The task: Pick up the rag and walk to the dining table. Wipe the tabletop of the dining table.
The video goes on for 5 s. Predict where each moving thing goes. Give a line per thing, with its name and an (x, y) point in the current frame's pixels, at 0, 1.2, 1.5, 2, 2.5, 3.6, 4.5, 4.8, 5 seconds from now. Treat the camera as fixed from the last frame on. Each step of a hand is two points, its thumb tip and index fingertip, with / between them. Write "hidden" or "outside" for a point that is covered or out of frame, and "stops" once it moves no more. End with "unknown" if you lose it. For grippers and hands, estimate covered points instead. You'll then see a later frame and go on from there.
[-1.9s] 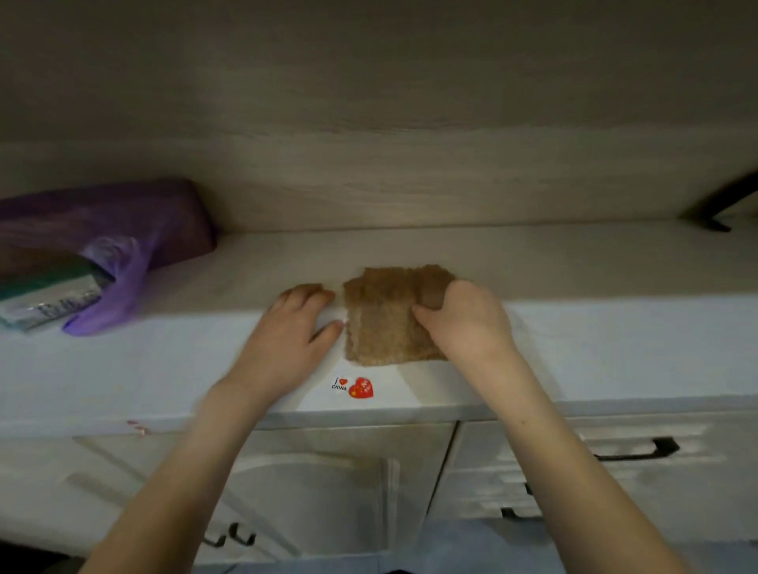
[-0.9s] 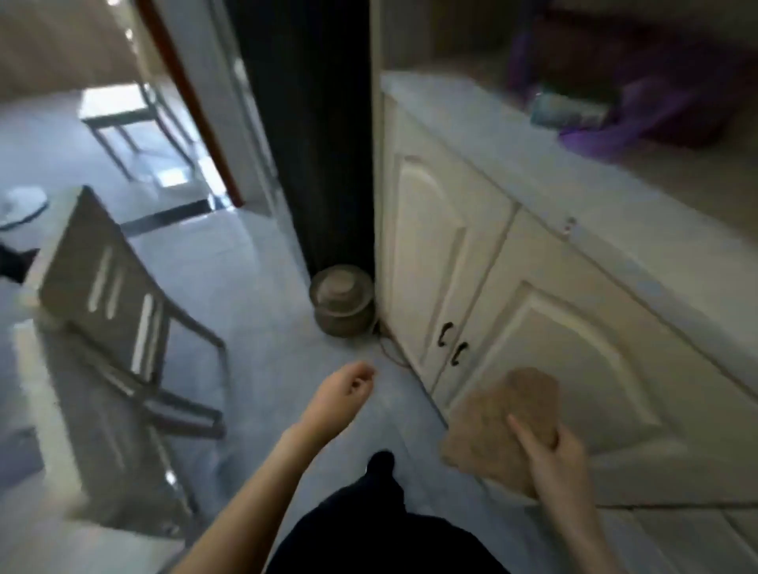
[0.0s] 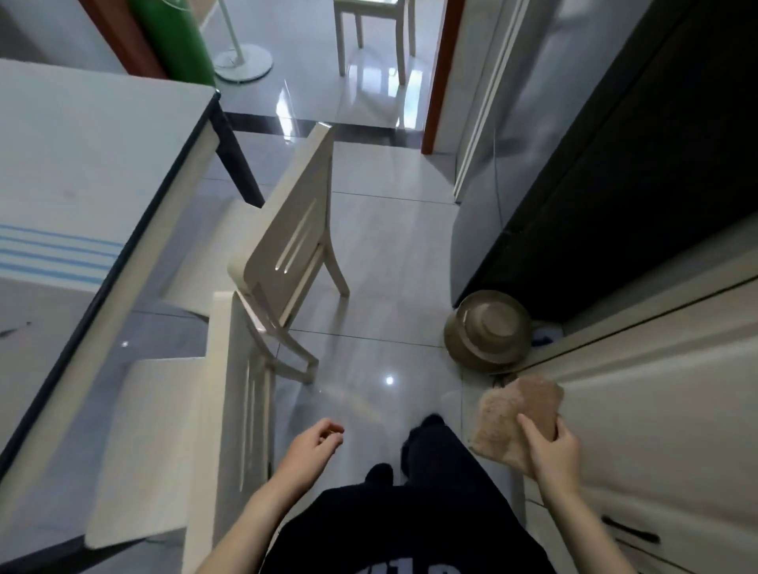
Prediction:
brown cloth rag: (518, 423) (499, 121) (485, 81) (401, 11) outside outside outside outside outside
left hand: (339, 440)/(345, 441) (396, 81)/(398, 83) (384, 65)/(387, 67) (338, 79)/(343, 74) (275, 31)/(279, 26) (161, 24)/(161, 19) (53, 5)/(55, 11) (25, 20)/(25, 27) (24, 51)/(22, 58)
right hand: (519, 413)/(529, 408) (500, 108)/(506, 110) (486, 66)/(492, 69) outside outside outside outside outside outside

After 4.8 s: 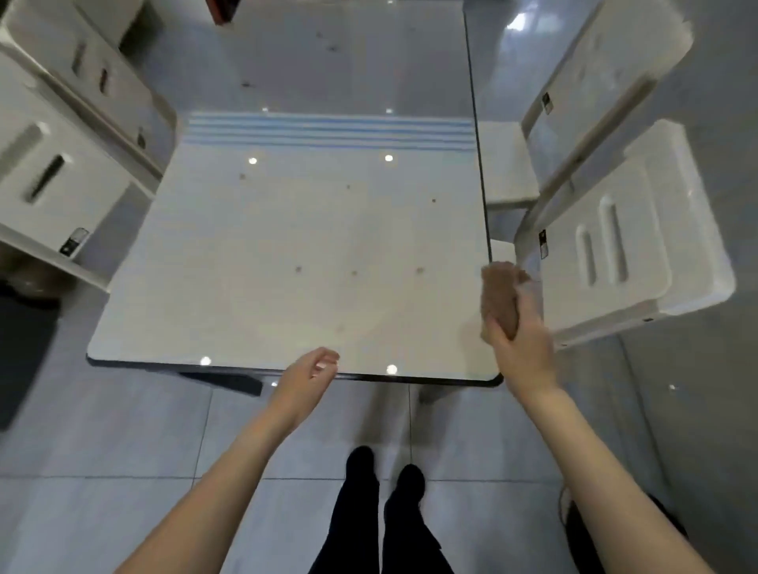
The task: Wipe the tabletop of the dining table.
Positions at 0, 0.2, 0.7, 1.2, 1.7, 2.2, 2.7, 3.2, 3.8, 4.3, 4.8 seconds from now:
brown cloth rag: (505, 301) (439, 313) (438, 324) (459, 208) (439, 190) (400, 319) (375, 151) (410, 298) (404, 165) (399, 336) (395, 338)
left hand: (336, 368)/(344, 364) (349, 335)/(355, 327) (349, 288)/(339, 268) (344, 286)/(342, 263) (340, 284)/(340, 262) (342, 286)/(342, 264) (342, 288)/(342, 261) (339, 285)/(341, 261) (339, 286)/(340, 261) (339, 286)/(340, 262) (269, 302)/(266, 280)
right hand: (493, 322)/(497, 299) (432, 340)/(435, 330) (408, 324)/(429, 296) (439, 200)/(459, 186) (417, 186)/(425, 173) (377, 325)/(375, 297) (355, 145)/(361, 132) (389, 311)/(380, 288) (384, 158)/(390, 145) (375, 341)/(374, 319) (371, 338)/(372, 314)

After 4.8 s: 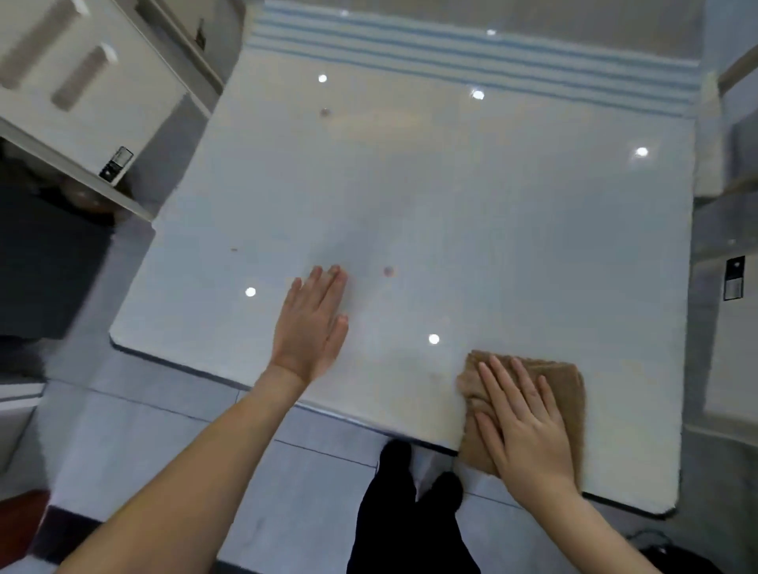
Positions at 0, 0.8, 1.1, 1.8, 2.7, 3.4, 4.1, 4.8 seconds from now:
brown cloth rag: (521, 418) (484, 114) (411, 269) (422, 130) (274, 148) (340, 113) (411, 95) (421, 330)
right hand: (482, 406)/(486, 365) (456, 103)/(468, 82) (377, 275)/(377, 243) (390, 123)/(409, 101) (237, 149)/(244, 122) (304, 108)/(318, 87) (379, 89)/(391, 67) (385, 333)/(386, 296)

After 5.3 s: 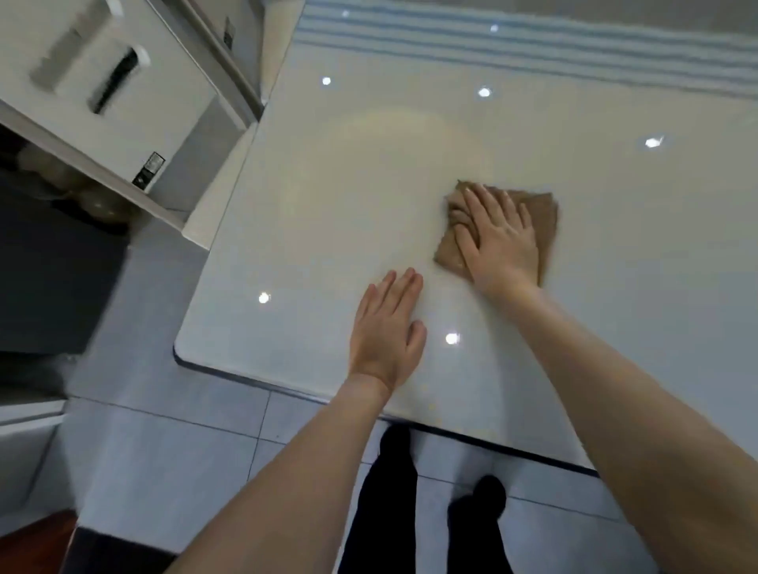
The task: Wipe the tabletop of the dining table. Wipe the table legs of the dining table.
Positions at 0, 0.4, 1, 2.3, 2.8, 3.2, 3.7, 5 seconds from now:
brown cloth rag: (497, 233) (453, 379) (420, 152) (499, 306) (443, 337) (438, 355) (449, 389) outside
left hand: (417, 322)/(418, 281) (302, 294)/(304, 257) (294, 289)/(301, 253) (295, 288)/(302, 253) (293, 289)/(302, 255) (292, 291)/(302, 259) (280, 377)/(293, 353) outside
right hand: (462, 229)/(470, 198) (413, 378)/(417, 336) (385, 150)/(397, 122) (459, 309)/(460, 269) (405, 330)/(416, 290) (436, 318)/(457, 286) (470, 364)/(481, 381) outside

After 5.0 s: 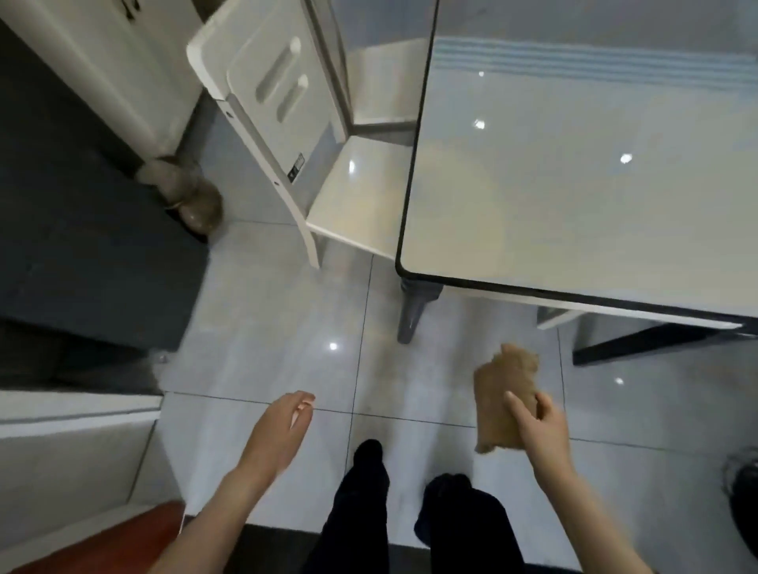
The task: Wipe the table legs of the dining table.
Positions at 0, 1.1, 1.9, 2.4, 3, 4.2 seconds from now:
brown cloth rag: (505, 398) (421, 310) (419, 306) (415, 306) (418, 307) (412, 319)
left hand: (308, 405)/(318, 400) (401, 292)/(414, 283) (409, 279)/(411, 281) (407, 280)/(410, 285) (401, 293)/(410, 287) (401, 289)/(409, 288)
right hand: (504, 394)/(507, 392) (415, 304)/(427, 304) (411, 298)/(413, 291) (403, 299)/(401, 291) (415, 302)/(412, 294) (420, 317)/(422, 308)

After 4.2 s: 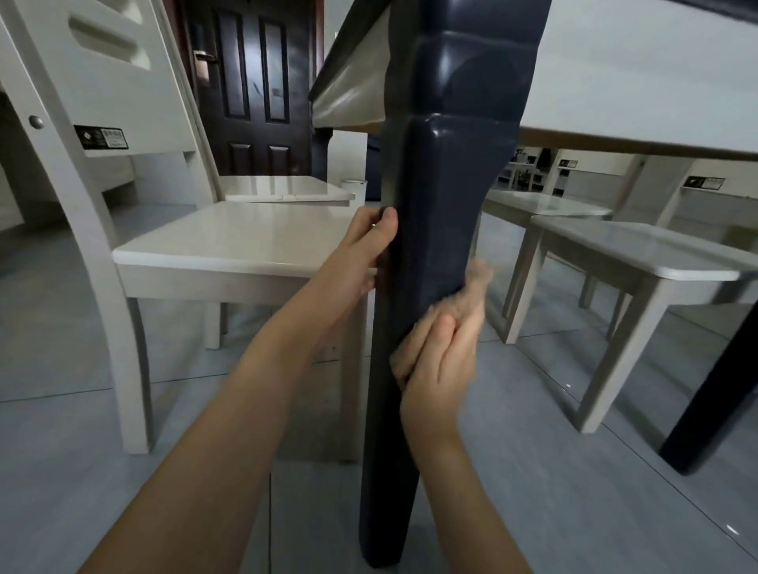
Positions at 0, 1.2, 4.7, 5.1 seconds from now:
brown cloth rag: (441, 324) (451, 241) hidden hidden
right hand: (462, 305)/(461, 260) (491, 196)/(470, 208) unknown

